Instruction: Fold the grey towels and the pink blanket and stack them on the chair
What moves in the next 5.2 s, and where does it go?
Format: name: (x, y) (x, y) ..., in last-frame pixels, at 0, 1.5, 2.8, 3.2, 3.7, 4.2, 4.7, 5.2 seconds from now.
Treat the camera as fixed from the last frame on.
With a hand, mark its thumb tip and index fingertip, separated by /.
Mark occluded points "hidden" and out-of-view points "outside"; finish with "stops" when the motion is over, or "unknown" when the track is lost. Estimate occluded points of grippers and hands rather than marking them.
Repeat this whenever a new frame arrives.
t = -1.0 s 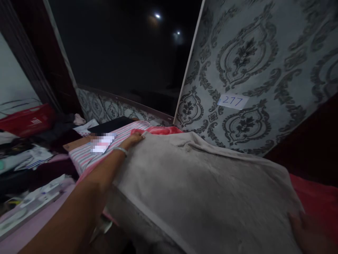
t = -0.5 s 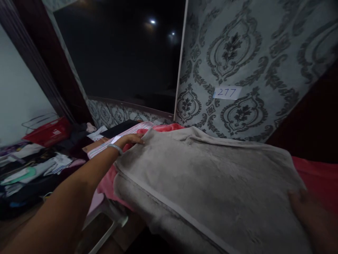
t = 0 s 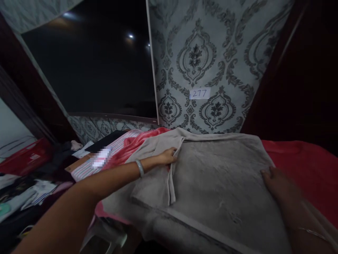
grey towel: (222, 190) (222, 196) (209, 189) (209, 189) (208, 189) (206, 187) stops
left hand: (176, 162)/(178, 152) (199, 178)/(197, 163) (160, 175)/(163, 166) (160, 175)/(162, 167) (158, 175)/(163, 169) (159, 175)/(163, 167) stops
right hand: (263, 168)/(268, 165) (264, 169)/(269, 165) (207, 165)/(204, 157) (203, 167)/(206, 158) (206, 184)/(205, 169) (205, 196)/(207, 178) (209, 197)/(209, 181) (209, 177)/(206, 166)

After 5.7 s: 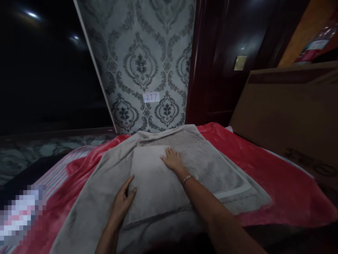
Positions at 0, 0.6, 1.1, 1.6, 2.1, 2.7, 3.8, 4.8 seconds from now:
grey towel: (173, 179) (174, 177) (176, 176) (177, 179) (181, 178) (166, 176) (165, 176) (163, 176)
left hand: (135, 188)/(133, 177) (135, 185)/(132, 175) (136, 183)/(132, 174) (135, 182)/(131, 174) (152, 155)/(157, 154) (149, 159)/(158, 157) (150, 156)/(150, 152) (159, 170)/(158, 163)
right hand: (161, 155)/(165, 147) (187, 149)/(187, 145) (221, 159)/(220, 153) (230, 169)/(230, 166) unknown

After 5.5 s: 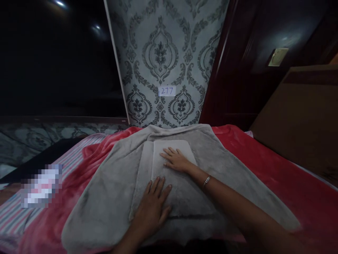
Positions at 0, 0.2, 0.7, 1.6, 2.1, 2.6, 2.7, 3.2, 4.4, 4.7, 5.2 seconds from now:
left hand: (169, 208)/(173, 187) (168, 210)/(173, 188) (163, 206)/(171, 187) (194, 208)/(204, 190) (194, 211)/(203, 192) (185, 205)/(187, 189) (173, 202)/(176, 186) (167, 207)/(172, 186) (155, 210)/(158, 188) stops
right hand: (163, 166)/(160, 155) (157, 157)/(155, 149) (157, 150)/(155, 144) (174, 157)/(171, 149) (175, 146)/(174, 142) (166, 155)/(164, 146) (158, 164)/(154, 155) (150, 156)/(149, 148) (142, 166)/(138, 160) (142, 154)/(139, 149) (142, 151)/(140, 145)

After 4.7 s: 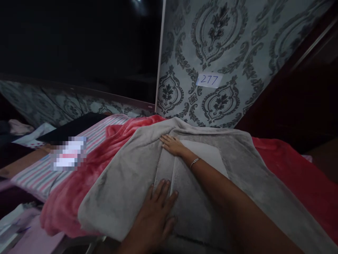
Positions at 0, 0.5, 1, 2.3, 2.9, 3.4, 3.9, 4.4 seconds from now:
grey towel: (187, 182) (187, 182) (196, 181) (195, 179) (194, 180) (193, 179) (200, 180) (196, 179)
left hand: (169, 216)/(179, 193) (170, 214)/(178, 192) (177, 196)/(182, 180) (209, 174)/(209, 159) (219, 163)/(217, 152) (216, 156)/(215, 148) (212, 187)/(212, 172) unknown
right hand: (162, 146)/(159, 139) (164, 143)/(162, 135) (186, 222)/(179, 192) (207, 230)/(199, 205) (206, 234)/(201, 205) (205, 234)/(199, 205) (216, 222)/(207, 198) (209, 204)/(205, 184)

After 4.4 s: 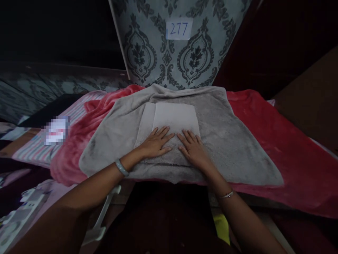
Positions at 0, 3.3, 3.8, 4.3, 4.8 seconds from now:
grey towel: (169, 132) (174, 141) (174, 134) (166, 135) (166, 137)
right hand: (179, 147)/(177, 135) (203, 140)/(197, 142) unknown

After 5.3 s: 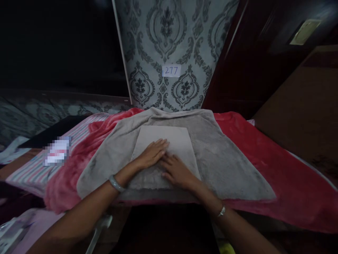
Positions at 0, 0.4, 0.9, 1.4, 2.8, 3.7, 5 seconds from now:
left hand: (164, 153)/(168, 146) (169, 156)/(173, 148) (171, 134)/(172, 129) (171, 130)/(170, 125) (187, 135)/(188, 130) (152, 186)/(155, 167) (152, 192)/(155, 170)
right hand: (162, 174)/(157, 162) (160, 179)/(153, 166) (160, 178)/(153, 164) (160, 176)/(153, 163) (172, 179)/(164, 167) (146, 160)/(138, 154) (150, 149)/(148, 140)

